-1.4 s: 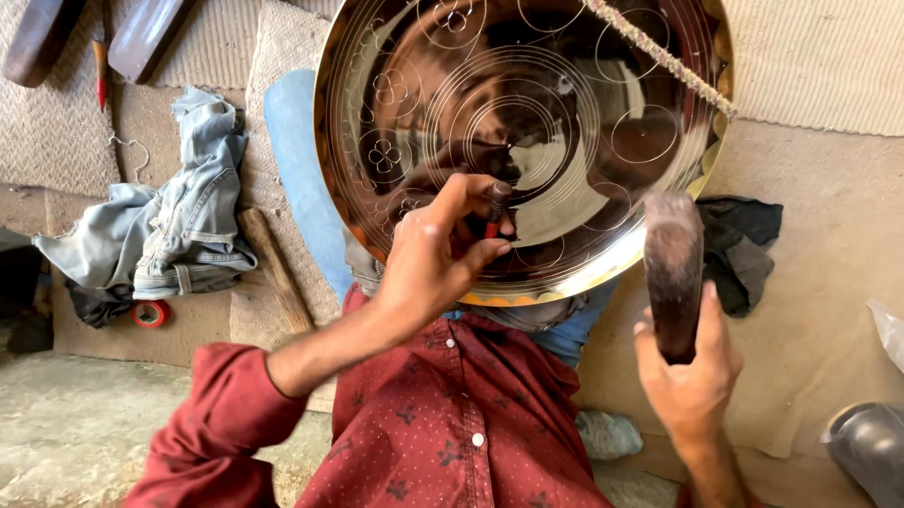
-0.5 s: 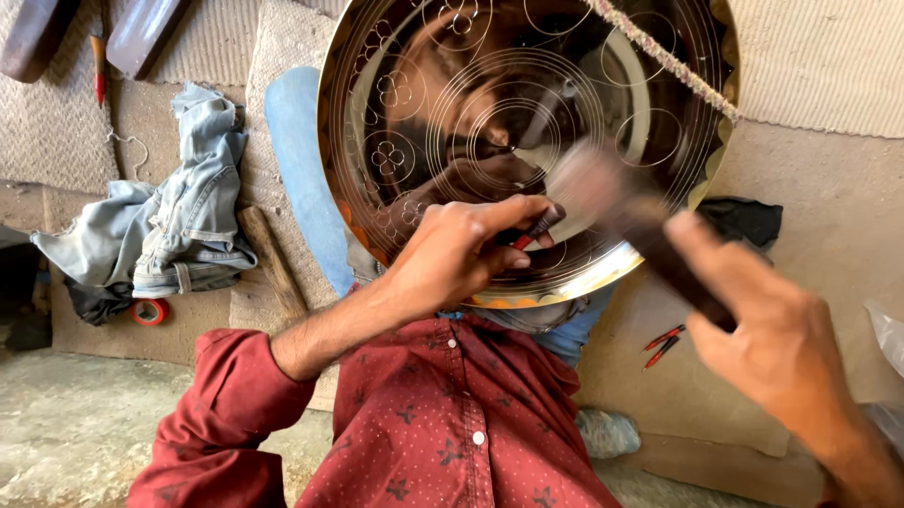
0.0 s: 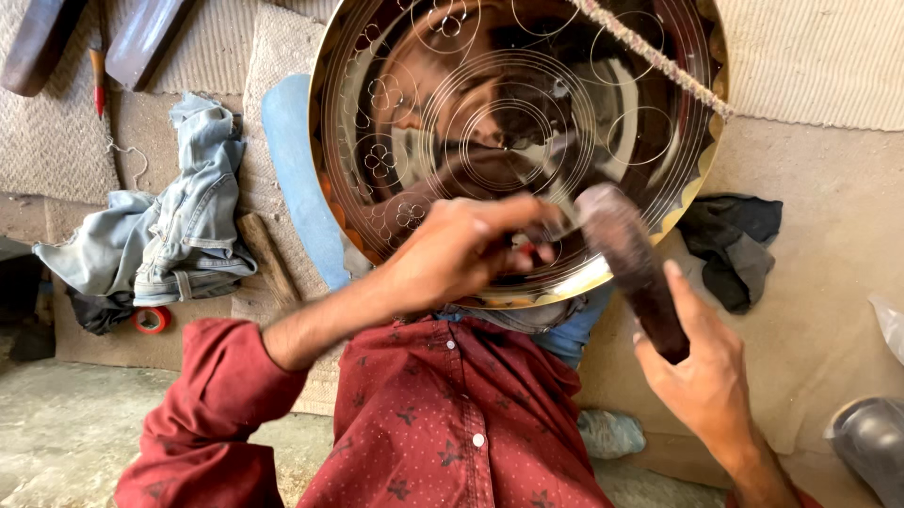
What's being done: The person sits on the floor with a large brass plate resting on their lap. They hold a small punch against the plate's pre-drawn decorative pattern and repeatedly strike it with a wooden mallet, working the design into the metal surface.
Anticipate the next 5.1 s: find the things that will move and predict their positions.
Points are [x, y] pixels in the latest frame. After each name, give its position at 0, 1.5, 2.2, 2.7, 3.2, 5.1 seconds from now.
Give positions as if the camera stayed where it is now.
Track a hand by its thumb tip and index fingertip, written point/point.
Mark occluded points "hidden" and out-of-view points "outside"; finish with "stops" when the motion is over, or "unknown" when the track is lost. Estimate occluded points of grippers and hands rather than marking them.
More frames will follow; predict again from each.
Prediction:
dark wooden mallet: [636, 278] [661, 336] [684, 370] [636, 338] [709, 310] [751, 181]
small metal punch with red band: [537, 234] [562, 286] [562, 309] [561, 294] [568, 262] hidden
left hand: [525, 252]/[567, 223] [533, 302]/[597, 280] [529, 315]/[601, 317] [531, 303]/[593, 298] [539, 273]/[594, 251] unknown
right hand: [639, 337]/[674, 267] [621, 366]/[693, 334] [615, 375]/[701, 367] [609, 370]/[662, 358] [641, 329]/[712, 299] [636, 236]/[687, 207]

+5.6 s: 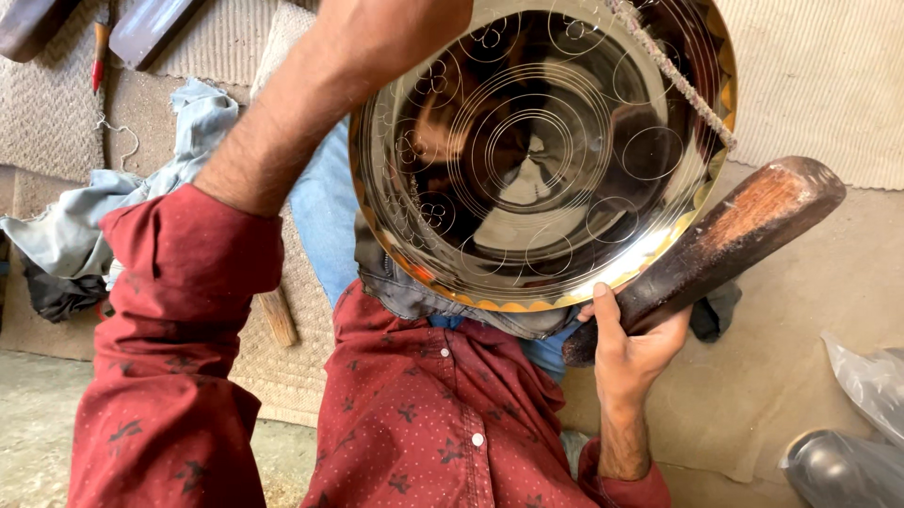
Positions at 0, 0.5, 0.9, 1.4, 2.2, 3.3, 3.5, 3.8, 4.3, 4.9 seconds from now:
dark wooden mallet: [709, 257] [752, 343] [701, 295] [729, 326] [676, 311] [653, 236] [659, 204] [638, 227] [645, 221] [651, 355]
small metal punch with red band: hidden hidden [536, 214] [560, 253] [558, 262] [478, 226] [480, 218] [483, 222] [529, 223] [561, 298]
right hand: [602, 286]/[641, 269] [632, 297]/[682, 287] [609, 316]/[659, 292] [634, 343]/[696, 336] [618, 346]/[682, 294] [691, 266]/[629, 173] [688, 247]/[663, 152] [674, 266]/[667, 168] [679, 292]/[685, 205] [604, 354]/[666, 333]

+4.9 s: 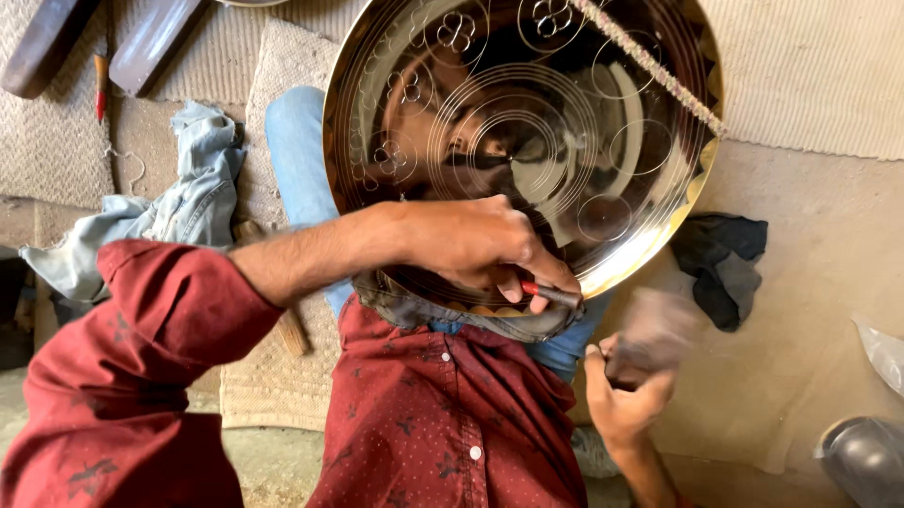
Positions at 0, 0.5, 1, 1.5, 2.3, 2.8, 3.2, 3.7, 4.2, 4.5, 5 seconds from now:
dark wooden mallet: [644, 346] [642, 331] [677, 368] [625, 277] [602, 166] [610, 130] [590, 170] [642, 240] [658, 321] [600, 300] [640, 204]
small metal punch with red band: [548, 294] [563, 256] [554, 289] [545, 238] [459, 206] [454, 206] [470, 208] [535, 230] [542, 287] [526, 273] [467, 224]
left hand: [514, 296]/[579, 292] [534, 270]/[594, 264] [527, 285]/[600, 294] [514, 240]/[574, 219] [474, 219]/[452, 185] [473, 216]/[441, 185] [483, 222]/[463, 194] [510, 243]/[547, 209] [518, 298]/[564, 274] [512, 269]/[555, 251] [478, 242]/[461, 202]
right hand: [598, 346]/[657, 323] [591, 346]/[668, 331] [612, 351]/[680, 351] [634, 313]/[686, 271] [680, 219]/[632, 110] [684, 211]/[650, 100] [665, 242]/[617, 131] [681, 305]/[690, 222] [604, 348]/[670, 309] [603, 339]/[637, 301] [625, 266]/[664, 211]

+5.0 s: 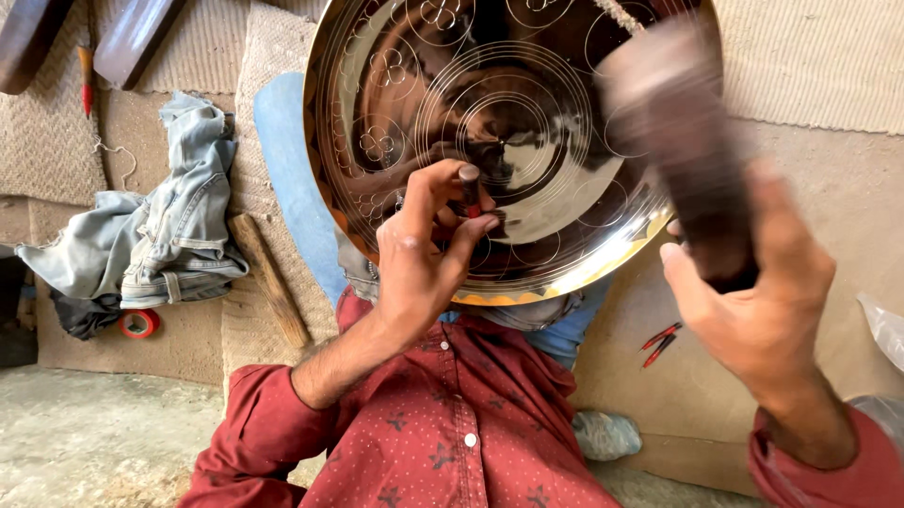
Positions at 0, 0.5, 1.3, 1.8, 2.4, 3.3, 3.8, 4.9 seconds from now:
dark wooden mallet: [688, 162] [645, 177] [630, 368] [675, 414] [602, 338] [600, 272] [608, 154] [647, 207]
small metal punch with red band: [472, 196] [504, 213] [523, 320] [531, 327] [531, 279] [516, 247] [458, 178] [435, 172]
left hand: [485, 218]/[464, 169] [492, 232]/[510, 185] [497, 320]/[552, 318] [504, 326]/[564, 334] [510, 289]/[566, 271] [486, 254]/[536, 226] [459, 199]/[461, 150] [436, 197]/[433, 137]
right hand: [663, 241]/[725, 166] [662, 272]/[668, 175] [575, 367]/[626, 351] [589, 372]/[651, 382] [575, 354]/[631, 344] [622, 320]/[645, 270] [663, 224]/[637, 131] [590, 290]/[650, 188]

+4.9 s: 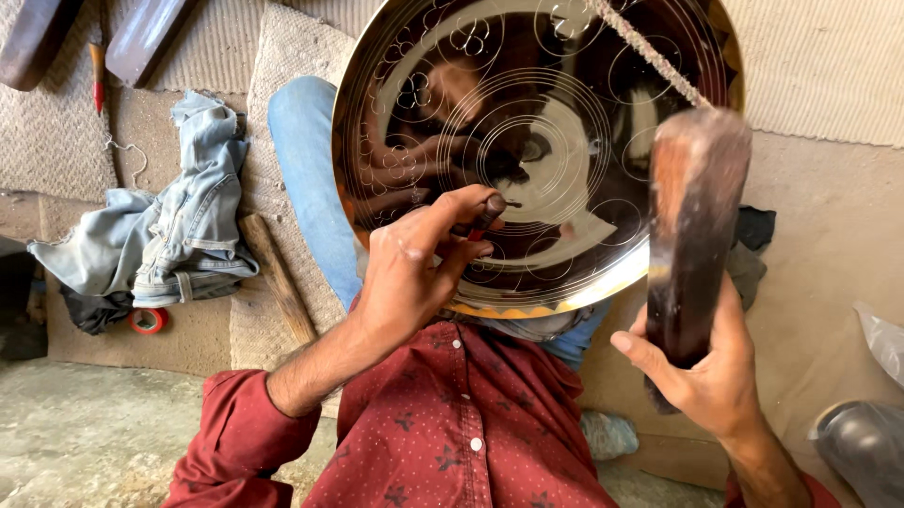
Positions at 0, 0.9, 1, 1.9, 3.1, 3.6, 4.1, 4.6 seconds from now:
dark wooden mallet: [689, 257] [617, 272] [677, 284] [613, 268] [576, 229] [717, 251] [619, 297] [614, 282]
small metal punch with red band: [483, 219] [522, 243] [531, 255] [503, 224] [456, 228] [501, 225] [519, 254] [492, 224]
left hand: [481, 241]/[485, 188] [501, 262]/[541, 222] [505, 267]/[554, 237] [487, 239]/[510, 198] [469, 239]/[454, 200] [491, 252]/[509, 203] [494, 263]/[539, 236] [484, 247]/[494, 208]
right hand: [627, 333]/[693, 238] [642, 338]/[661, 264] [624, 345]/[669, 276] [616, 316]/[656, 272] [647, 282]/[598, 204] [649, 309]/[724, 241] [586, 353]/[632, 294] [602, 335]/[640, 279]

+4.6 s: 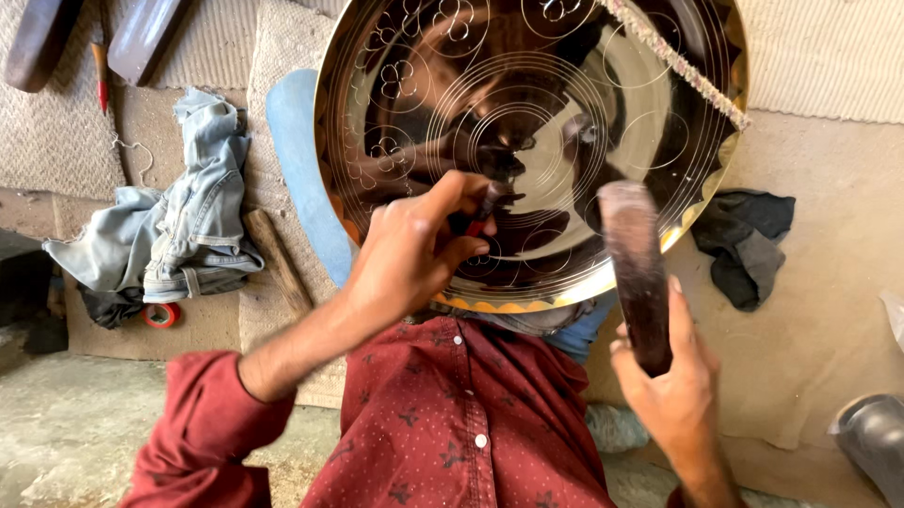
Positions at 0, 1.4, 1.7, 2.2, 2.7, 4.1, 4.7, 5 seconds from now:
dark wooden mallet: [637, 279] [594, 203] [641, 227] [641, 329] [649, 310] [554, 181] [650, 234] [644, 224]
small metal punch with red band: [490, 212] [456, 217] [502, 220] [538, 288] [511, 216] [416, 223] [495, 224] [499, 224]
left hand: [482, 240]/[492, 192] [474, 236]/[452, 192] [489, 248]/[504, 198] [503, 293]/[571, 279] [496, 243]/[535, 202] [435, 233]/[399, 204] [480, 250]/[505, 193] [479, 249]/[509, 189]
right hand: [623, 341]/[670, 277] [676, 265]/[660, 153] [673, 314]/[679, 204] [583, 376]/[663, 326] [592, 348]/[666, 306] [660, 234]/[567, 150] [675, 296]/[698, 210] [664, 299]/[702, 198]

